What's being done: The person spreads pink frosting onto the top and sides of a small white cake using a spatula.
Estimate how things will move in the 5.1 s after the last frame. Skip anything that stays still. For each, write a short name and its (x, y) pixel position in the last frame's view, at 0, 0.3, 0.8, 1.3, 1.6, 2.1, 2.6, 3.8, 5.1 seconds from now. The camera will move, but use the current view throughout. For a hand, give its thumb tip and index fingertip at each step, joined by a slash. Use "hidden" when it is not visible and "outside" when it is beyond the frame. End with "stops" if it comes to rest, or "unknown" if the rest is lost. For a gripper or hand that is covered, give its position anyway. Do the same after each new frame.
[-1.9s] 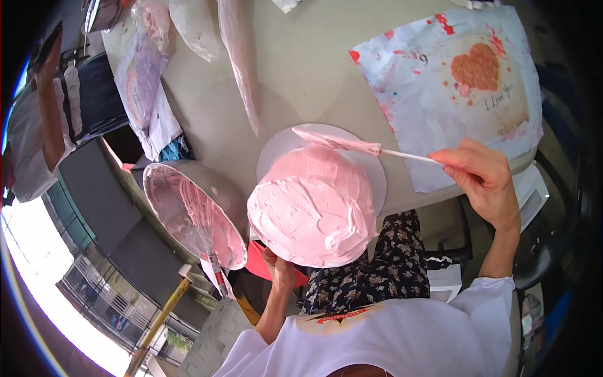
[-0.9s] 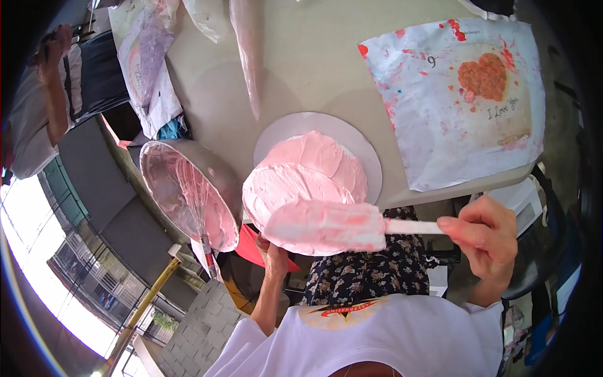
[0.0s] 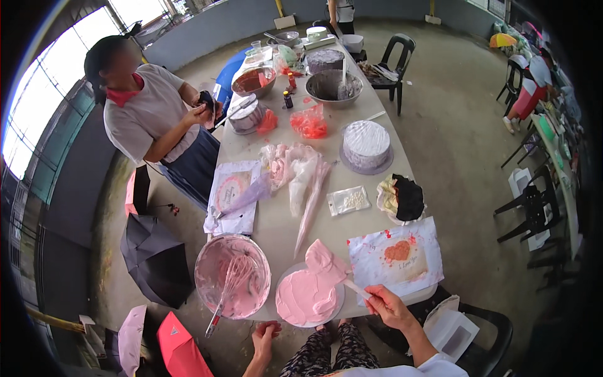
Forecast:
white spatula with pink frosting: (335, 273) (357, 264) (343, 307) (323, 325) (325, 319) (343, 287) (332, 315) (339, 295) (348, 267)
left hand: (273, 326)/(278, 323) (277, 329)/(284, 328) (279, 324)/(285, 321) (281, 323)/(287, 319) (280, 322)/(286, 318) (274, 322)/(279, 319) (279, 323)/(284, 321) (270, 304)/(274, 299) (268, 306)/(272, 300)
right hand: (370, 300)/(363, 293) (378, 298)/(375, 290) (362, 335)/(362, 325) (353, 350)/(349, 337) (364, 338)/(354, 328) (378, 313)/(370, 300) (364, 341)/(360, 328) (353, 316)/(348, 312) (353, 299)/(345, 297)

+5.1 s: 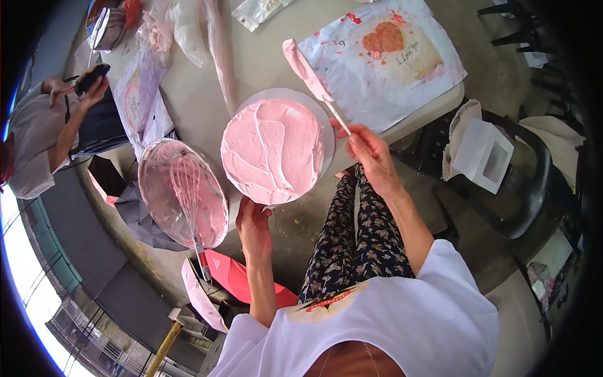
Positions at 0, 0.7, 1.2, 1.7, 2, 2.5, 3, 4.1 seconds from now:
white spatula with pink frosting: (319, 90) (355, 119) (328, 141) (364, 180) (326, 140) (332, 167) (370, 132) (323, 97)
pink frosted cake on round white board: (275, 149) (277, 154) (266, 158) (259, 160) (257, 171) (253, 185) (265, 153) (275, 122)
left hand: (249, 200)/(251, 188) (261, 201)/(261, 189) (264, 205)/(256, 191) (258, 208)/(251, 196) (254, 214)/(240, 206) (248, 228)/(240, 221) (255, 205)/(254, 191) (239, 175)/(258, 139)
right hand: (352, 137)/(339, 137) (393, 168)/(384, 152) (371, 192)/(364, 172) (410, 212)/(401, 196) (384, 178)/(376, 159) (386, 204)/(376, 183) (414, 182)/(402, 164) (403, 125)/(382, 108)

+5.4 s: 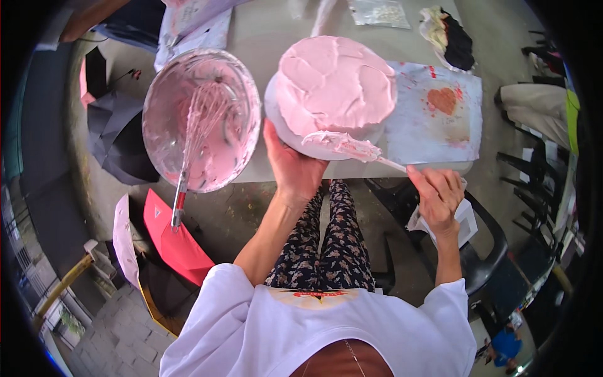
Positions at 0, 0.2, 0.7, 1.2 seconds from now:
white spatula with pink frosting: (366, 152) (360, 146) (412, 151) (370, 147)
right hand: (423, 180)/(413, 166) (421, 169)/(406, 156) (457, 182)/(452, 169) (426, 180)/(416, 164)

